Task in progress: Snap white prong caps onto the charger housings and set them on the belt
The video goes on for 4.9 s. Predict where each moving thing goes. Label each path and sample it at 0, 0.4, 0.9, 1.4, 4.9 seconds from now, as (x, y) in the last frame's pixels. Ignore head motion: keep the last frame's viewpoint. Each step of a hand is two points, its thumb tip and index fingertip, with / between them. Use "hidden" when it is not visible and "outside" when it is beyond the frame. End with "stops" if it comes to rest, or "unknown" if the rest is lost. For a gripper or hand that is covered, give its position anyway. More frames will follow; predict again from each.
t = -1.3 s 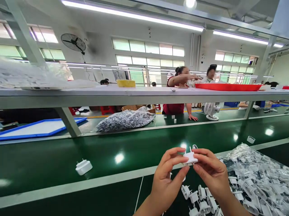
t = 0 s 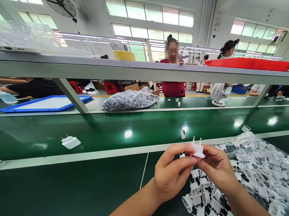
white two-prong cap: (197, 150) (198, 152) (198, 153) (192, 157) hidden
white charger housing: (246, 128) (246, 128) (246, 128) (246, 128) (199, 133)
left hand: (192, 159)/(197, 163) (192, 165)/(195, 165) (193, 154)/(197, 148) (190, 143)/(196, 156) unknown
right hand: (194, 161)/(191, 146) (201, 165)/(194, 145) (202, 164)/(194, 151) (194, 166)/(188, 154) (195, 132)/(197, 129)

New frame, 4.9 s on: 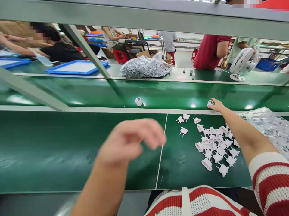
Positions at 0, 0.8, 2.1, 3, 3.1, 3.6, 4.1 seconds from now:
white charger housing: (210, 104) (178, 123) (178, 155) (175, 156) stops
white two-prong cap: (184, 131) (184, 131) (195, 156) (177, 155) stops
right hand: (207, 103)/(209, 101) (175, 129)/(179, 121) (196, 157)/(191, 150) (183, 153)/(173, 155) stops

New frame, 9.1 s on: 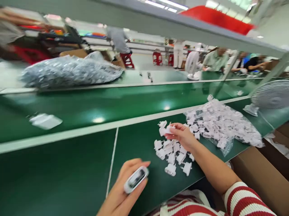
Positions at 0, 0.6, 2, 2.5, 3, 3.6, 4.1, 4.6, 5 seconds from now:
white charger housing: (136, 179) (152, 167) (148, 168) (143, 172) (135, 174) (132, 176) (143, 173) (139, 176) (138, 177)
white two-prong cap: (170, 129) (140, 159) (115, 190) (116, 184) (142, 177) (146, 179) (123, 184) (115, 191) (118, 188)
left hand: (146, 176)/(151, 161) (153, 173)/(150, 161) (153, 172)/(151, 165) (144, 179)/(144, 160) (135, 173)/(147, 171) (128, 169)/(142, 174) (151, 173)/(151, 164) stops
right hand: (171, 129)/(171, 128) (160, 146)/(163, 142) (150, 165)/(141, 168) (151, 163)/(136, 169) (157, 174)/(149, 188) (161, 176)/(154, 190) (152, 165)/(142, 169) (151, 163)/(141, 170) (152, 164)/(142, 172)

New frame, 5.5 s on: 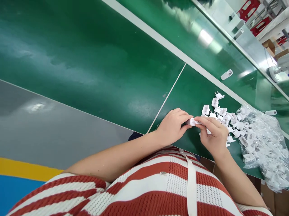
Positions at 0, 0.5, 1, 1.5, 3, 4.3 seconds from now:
white charger housing: (190, 122) (190, 125) (200, 97) (202, 34) (161, 13) hidden
white two-prong cap: (193, 122) (198, 125) (210, 96) (210, 25) outside hidden
white charger housing: (227, 74) (227, 74) (227, 74) (227, 74) (185, 120) (184, 119)
white two-prong cap: hidden hidden hidden (207, 102) (192, 120) (189, 120)
left hand: (191, 125)/(194, 121) (189, 125)/(190, 121) (192, 98)/(192, 92) (200, 40)/(196, 36) (188, 125)/(189, 118) (188, 124)/(190, 119)
right hand: (202, 122)/(195, 121) (193, 124)/(189, 122) (225, 107)/(228, 98) (212, 93)/(213, 95) (197, 122)/(193, 118) (196, 121)/(191, 118)

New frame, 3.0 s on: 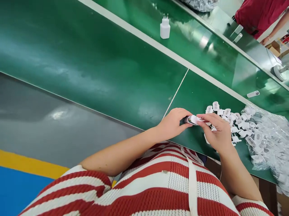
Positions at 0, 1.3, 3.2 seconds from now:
right hand: (200, 121)/(196, 118) (200, 121)/(194, 117) (207, 137)/(217, 123)

